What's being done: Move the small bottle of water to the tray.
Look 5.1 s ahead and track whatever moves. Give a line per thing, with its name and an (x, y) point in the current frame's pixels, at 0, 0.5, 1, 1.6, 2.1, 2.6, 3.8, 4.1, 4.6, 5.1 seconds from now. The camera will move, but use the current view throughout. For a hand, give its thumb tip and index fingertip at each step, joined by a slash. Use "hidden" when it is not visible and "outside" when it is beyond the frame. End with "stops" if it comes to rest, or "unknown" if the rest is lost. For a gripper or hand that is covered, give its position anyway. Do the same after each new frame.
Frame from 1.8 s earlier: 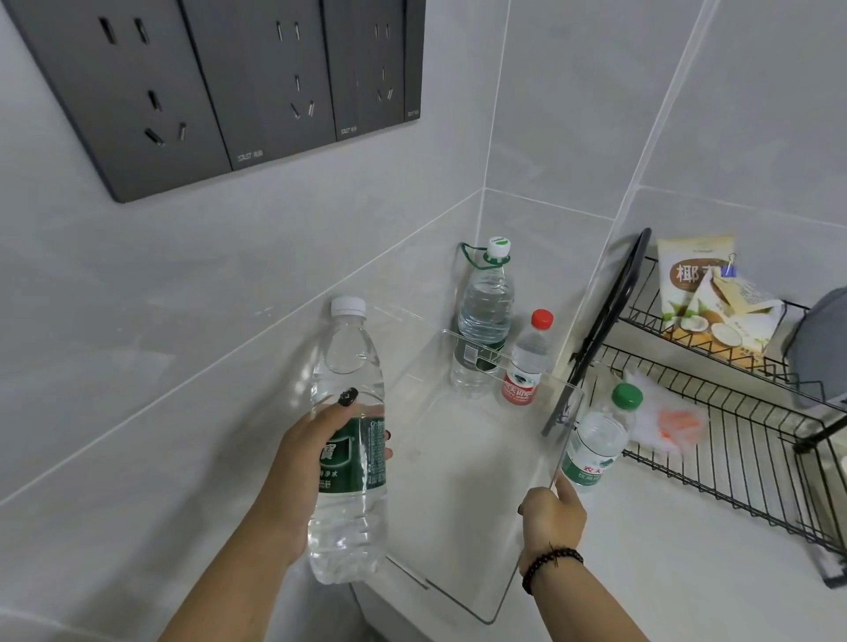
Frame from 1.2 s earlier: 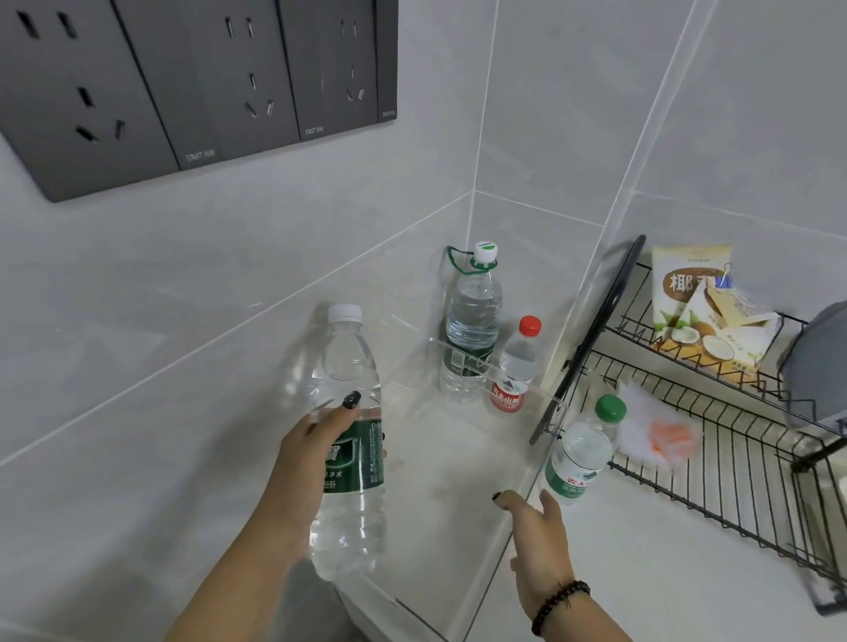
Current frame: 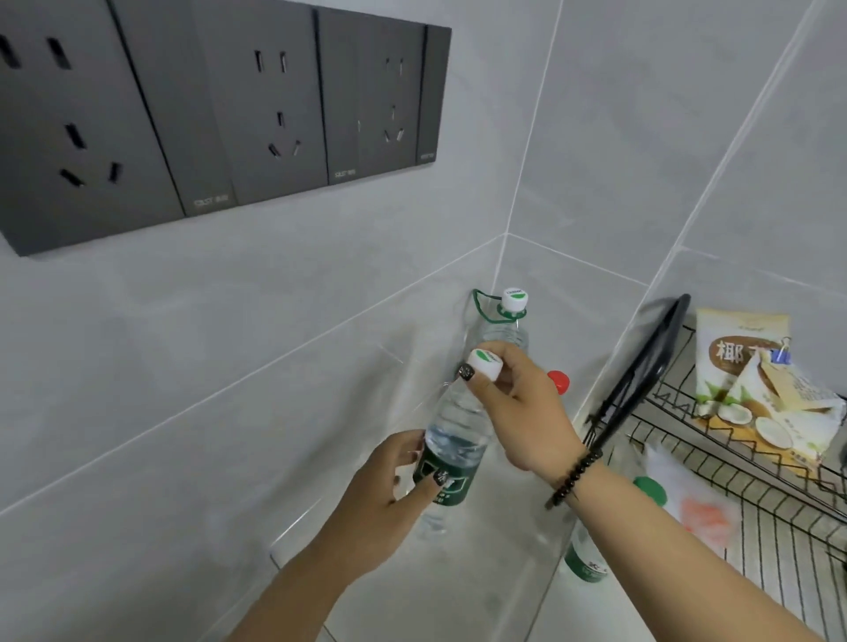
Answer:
small water bottle with white cap: (454, 443) (446, 415) (444, 423) stops
small water bottle with green cap: (602, 543) (602, 543) (602, 543) (602, 543) (602, 543) (622, 510) (480, 448) stops
left hand: (441, 474)/(434, 436) (372, 494)/(387, 486) (367, 496)/(389, 490) (400, 497)/(415, 493) (497, 510)/(515, 505) (456, 495)/(470, 487) (384, 487)/(390, 478) (384, 491)/(386, 481) (388, 482)/(403, 479) (467, 541)/(486, 536)
right hand: (466, 373)/(467, 355) (449, 370)/(458, 358) (447, 381)/(450, 365) (504, 374)/(504, 354) (619, 490)/(639, 456) (644, 454)/(658, 432) (490, 406)/(503, 390) (490, 406)/(506, 389) (479, 422)/(523, 384) (554, 542)/(568, 518)

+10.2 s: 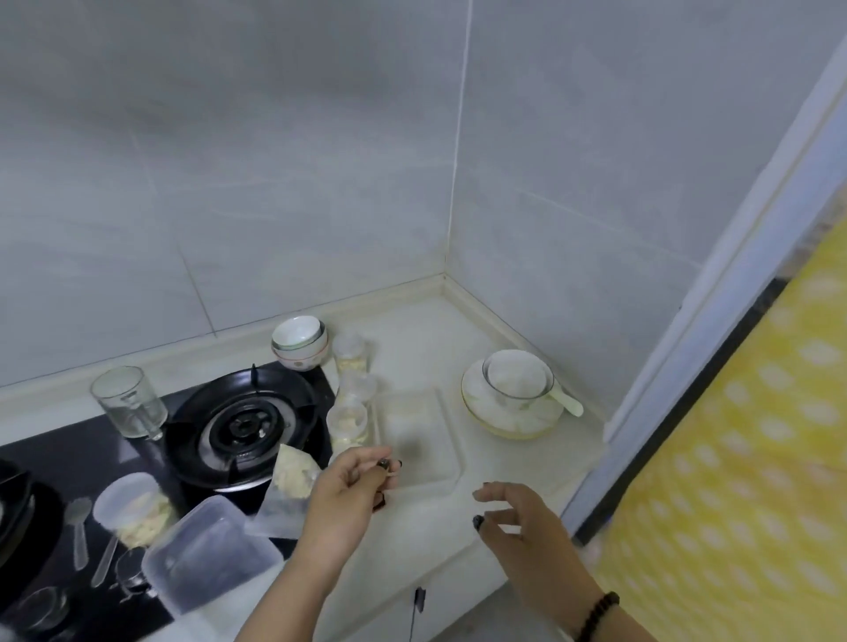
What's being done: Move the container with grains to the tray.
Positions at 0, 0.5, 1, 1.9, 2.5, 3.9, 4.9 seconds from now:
clear jar of oats: (349, 421) (349, 421) (349, 429) (364, 388) (412, 393) (286, 591) hidden
clear jar of oats: (355, 483) (355, 483) (355, 483) (352, 481) (350, 479) outside hidden
left hand: (379, 472)/(392, 458) (340, 396)/(343, 380) (371, 431)/(344, 396) (393, 388)/(343, 347) (384, 471)/(339, 436) outside unknown
right hand: (477, 511)/(474, 493) (412, 415)/(406, 401) (401, 399)/(393, 390) (375, 408)/(362, 357) (420, 413)/(405, 371) (343, 601)/(238, 580) unknown

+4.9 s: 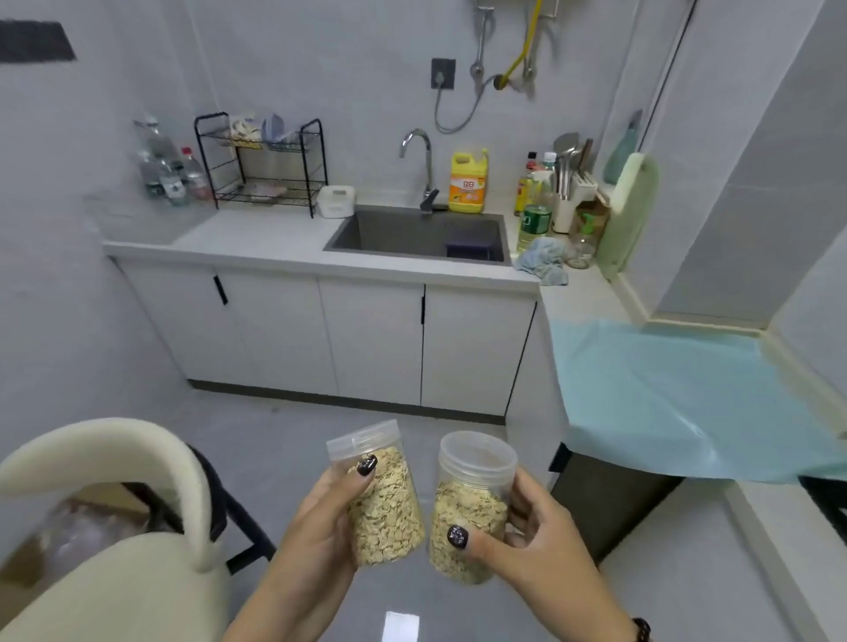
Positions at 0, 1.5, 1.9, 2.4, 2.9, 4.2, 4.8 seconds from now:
clear jar of oats: (471, 507) (262, 204) (230, 188) (204, 164) (194, 161) (188, 170) (157, 161)
clear jar of oats: (377, 494) (211, 204) (181, 195) (157, 173) (156, 170) (189, 180) (189, 179)
left hand: (389, 489)/(394, 457) (206, 177)/(213, 203) (180, 175)/(185, 194) (164, 159)/(155, 170) (167, 166)/(152, 165) (187, 177)/(188, 179) (158, 162)/(161, 155)
right hand: (457, 558)/(473, 462) (257, 217)/(258, 193) (224, 197)/(227, 179) (201, 172)/(201, 156) (184, 168)/(195, 156) (179, 177)/(191, 165) (152, 173)/(158, 157)

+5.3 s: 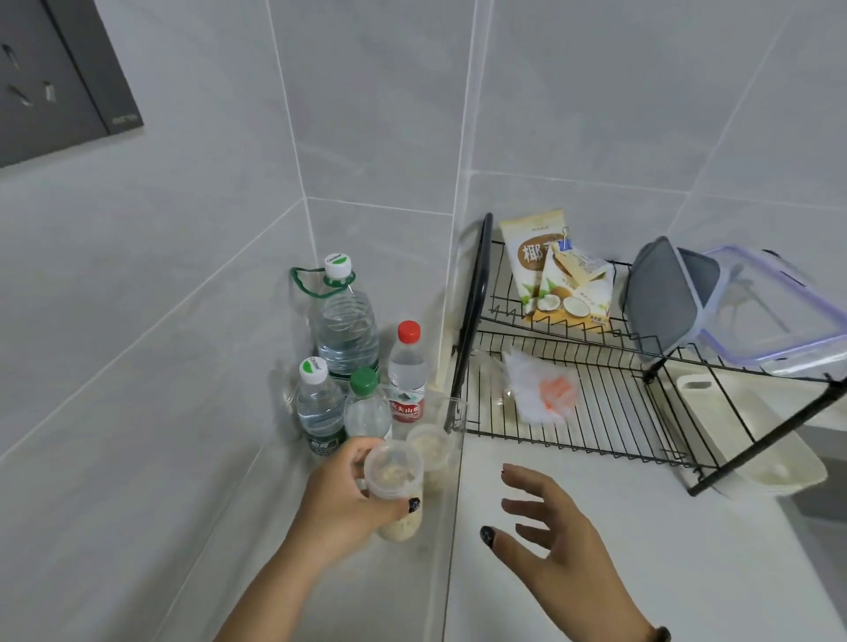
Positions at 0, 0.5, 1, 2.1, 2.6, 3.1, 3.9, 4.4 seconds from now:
clear jar of oats: (396, 487) (419, 493) (421, 493) hidden hidden hidden hidden hidden
left hand: (411, 515)/(395, 457) (433, 533)/(421, 484) (438, 536)/(423, 475) outside unknown
right hand: (484, 540)/(497, 476) (521, 520)/(520, 485) (514, 534)/(514, 502) unknown

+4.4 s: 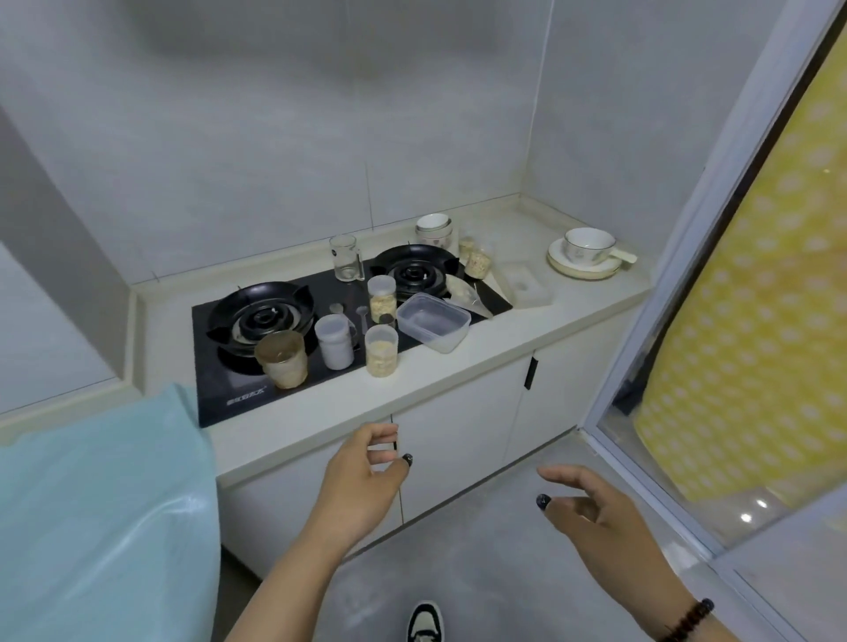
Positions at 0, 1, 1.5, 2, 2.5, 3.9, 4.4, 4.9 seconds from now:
clear jar of oats: (381, 351) (388, 344) (365, 290) (358, 292) (351, 305) hidden hidden hidden
clear jar of oats: (383, 298) (383, 298) (383, 298) (382, 294) (377, 268) outside hidden hidden
left hand: (404, 453)/(401, 426) (402, 352)/(383, 315) (376, 276)/(348, 280) (348, 258)/(345, 280) (345, 273)/(329, 296) unknown
right hand: (541, 494)/(535, 470) (436, 306)/(432, 296) (401, 268)/(393, 254) (386, 299)/(374, 275) (379, 273)/(373, 252) unknown

